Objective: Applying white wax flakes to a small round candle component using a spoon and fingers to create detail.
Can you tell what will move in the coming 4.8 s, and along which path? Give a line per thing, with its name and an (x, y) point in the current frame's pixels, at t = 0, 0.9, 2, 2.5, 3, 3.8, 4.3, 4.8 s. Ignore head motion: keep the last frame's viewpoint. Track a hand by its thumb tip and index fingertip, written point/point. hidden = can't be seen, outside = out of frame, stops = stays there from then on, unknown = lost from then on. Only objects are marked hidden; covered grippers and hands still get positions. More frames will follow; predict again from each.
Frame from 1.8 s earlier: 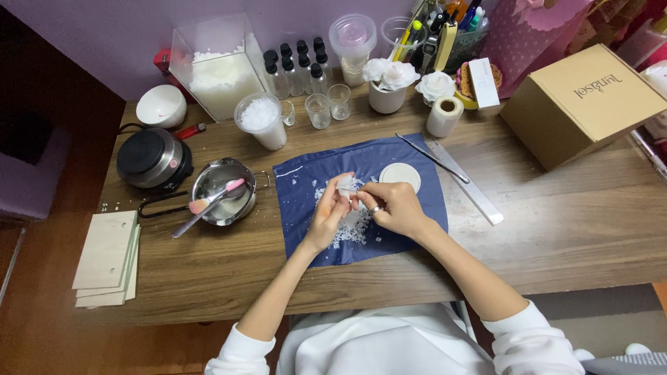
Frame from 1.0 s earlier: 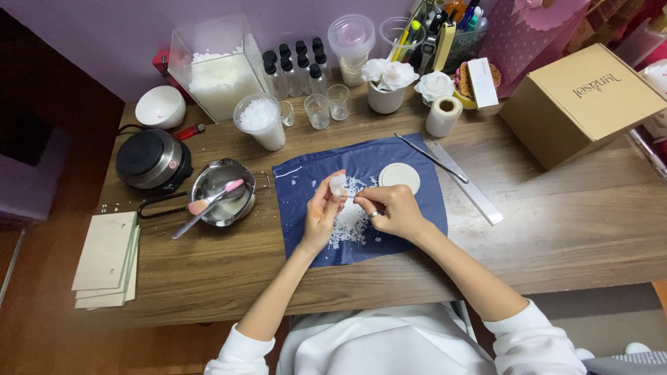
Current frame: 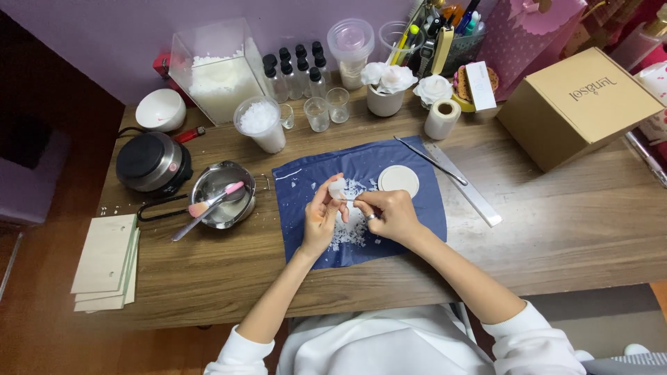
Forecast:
small white crescent wax piece: (337, 189) (328, 200) (333, 194) (335, 200) (336, 202) (331, 198) (335, 202) (334, 204)
left hand: (338, 197)/(341, 176) (339, 198)/(342, 190) (346, 195)/(341, 183) (352, 201)/(344, 191) (353, 206)/(345, 198) (353, 203)/(343, 189) (353, 203)/(346, 192) (353, 204)/(347, 198)
right hand: (356, 200)/(356, 207) (353, 204)/(353, 209) (358, 199)/(349, 192) (364, 206)/(345, 193) (366, 212)/(346, 202) (364, 198)/(357, 197) (361, 203)/(357, 206) (369, 212)/(353, 209)

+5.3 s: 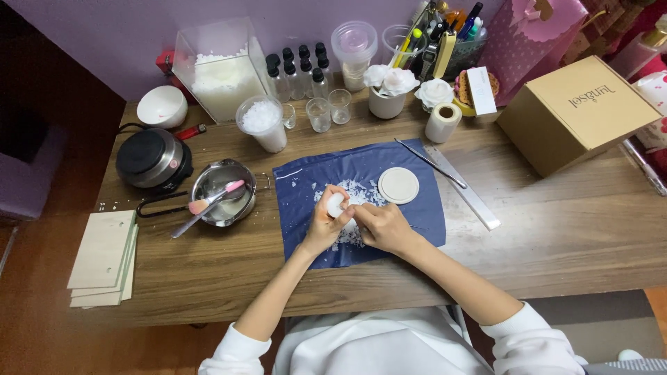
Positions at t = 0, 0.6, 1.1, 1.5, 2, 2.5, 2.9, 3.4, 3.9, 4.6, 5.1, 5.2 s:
left hand: (353, 206)/(347, 199) (357, 214)/(349, 193) (352, 218)/(350, 193) (351, 208)/(348, 197) (355, 209)/(348, 199) (353, 211)/(348, 200) (358, 212)/(347, 198) (355, 211)/(347, 202) (353, 211)/(347, 208) (355, 211)/(348, 209) stops
right hand: (369, 220)/(359, 224) (363, 202)/(361, 210) (362, 203)/(358, 208) (367, 207)/(357, 211) (367, 218)/(350, 207) (367, 211)/(356, 214) (370, 205)/(358, 207) (368, 213)/(353, 205) (370, 216)/(354, 210) (366, 223)/(351, 212) (369, 224)/(353, 220) (370, 225)/(356, 224)

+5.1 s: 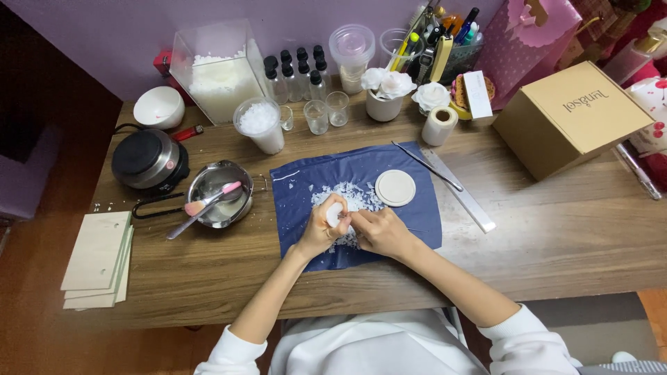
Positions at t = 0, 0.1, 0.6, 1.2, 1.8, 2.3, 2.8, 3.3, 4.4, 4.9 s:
small white crescent wax piece: (333, 215) (334, 215) (334, 213) (330, 198) (335, 202) (335, 206) (334, 206) (334, 205) (332, 197) (330, 194)
thin metal carving tool: hidden hidden hidden (345, 196) (348, 204) (347, 208) (372, 212) (373, 210) (389, 205) (347, 195)
left hand: (354, 214)/(346, 215) (354, 215)/(347, 215) (350, 215)/(350, 209) (324, 192)/(342, 186) (322, 190)/(350, 196) (324, 191)/(350, 203) (325, 189)/(349, 201) (325, 189)/(349, 203) (331, 190)/(339, 191) (329, 190)/(334, 181)
right hand: (366, 226)/(350, 221) (368, 226)/(354, 226) (361, 219)/(359, 228) (355, 204)/(350, 200) (360, 211)/(352, 210) (362, 210)/(352, 212) (368, 214)/(351, 211) (370, 213)/(351, 207) (354, 203)/(360, 205) (359, 203)/(345, 192)

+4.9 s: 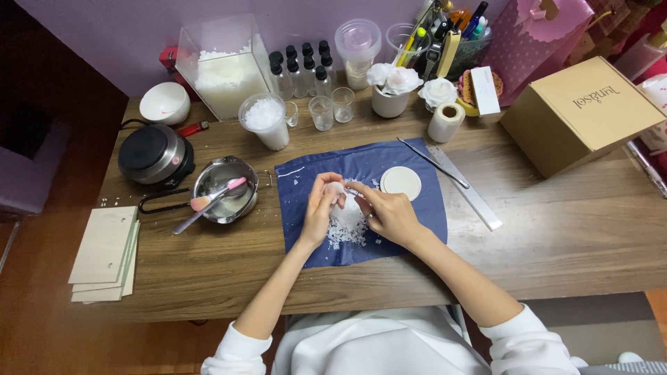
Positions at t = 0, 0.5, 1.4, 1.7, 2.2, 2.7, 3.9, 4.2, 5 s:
left hand: (333, 187)/(338, 177) (338, 184)/(346, 190) (332, 186)/(330, 174) (343, 194)/(336, 172) (343, 192)/(337, 167) (355, 198)/(341, 185) (347, 191)/(336, 185) (346, 191)/(336, 186) (340, 193)/(343, 167)

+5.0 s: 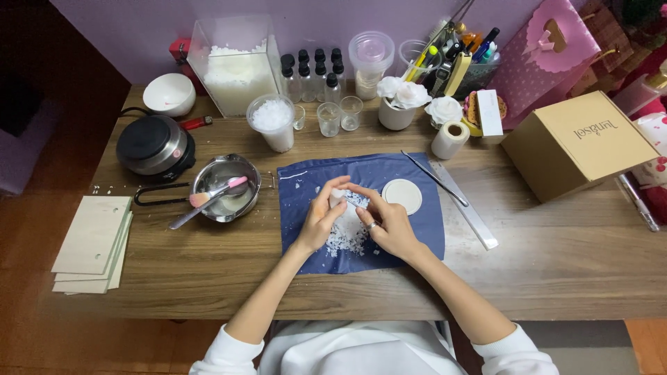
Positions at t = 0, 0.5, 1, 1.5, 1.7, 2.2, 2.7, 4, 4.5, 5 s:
small white crescent wax piece: (337, 197) (339, 196) (339, 204) (336, 209) (338, 210) (344, 210) (347, 208) (342, 207) (338, 200) (337, 196)
left hand: (344, 201)/(349, 176) (352, 207)/(350, 182) (357, 209)/(350, 197) (360, 217)/(349, 202) (360, 217)/(351, 203) (357, 213)/(353, 206) (362, 215)/(357, 202) (358, 205)/(354, 203) (350, 200)/(343, 182) (345, 198)/(339, 191)
right hand: (360, 209)/(352, 192) (358, 209)/(353, 210) (357, 213)/(354, 219) (353, 226)/(349, 240) (352, 224)/(351, 240) (354, 218)/(353, 231) (354, 221)/(361, 237) (355, 214)/(353, 222) (361, 207)/(356, 212) (361, 207)/(359, 208)

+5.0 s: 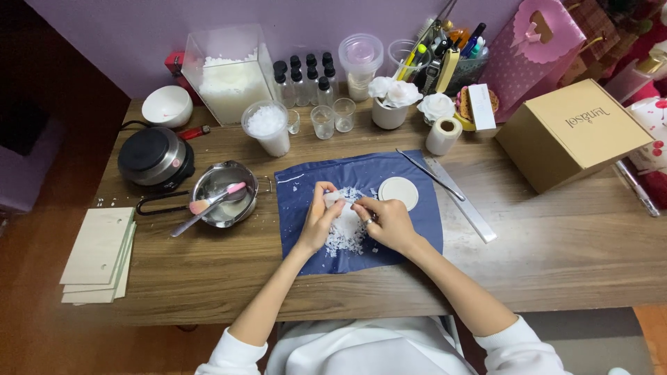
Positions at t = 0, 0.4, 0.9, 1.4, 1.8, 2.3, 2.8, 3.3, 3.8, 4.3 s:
small white crescent wax piece: (332, 198) (325, 195) (327, 193) (299, 195) stops
thin metal carving tool: (353, 203) (359, 200) (390, 204) (406, 193) (421, 189) (405, 183) (410, 184) hidden hidden hidden
clear plastic cup of wax flakes: (268, 128) (268, 128) (268, 128) (268, 128) (268, 128) (271, 126) (312, 157) (348, 152) (360, 159) (358, 163)
round white lid: (398, 195) (398, 195) (398, 195) (398, 195) (398, 195) (398, 195) (398, 195) (392, 194) (401, 155) (367, 150)
left hand: (340, 200)/(335, 193) (328, 198)/(332, 184) (329, 196)/(331, 189) (294, 200)/(292, 193) (289, 165)/(277, 149) (289, 128)/(247, 91) (335, 172)/(283, 115) (373, 173)/(333, 112) (378, 182)/(342, 118) (383, 182)/(342, 123)
right hand: (357, 207)/(355, 209) (360, 199)/(359, 201) (352, 215)/(381, 214) (380, 186)/(384, 184) (393, 179)/(396, 176) (393, 184)/(398, 180) (402, 182)/(403, 175) (395, 217)/(385, 177) (403, 178)/(403, 127) (365, 180)/(367, 136)

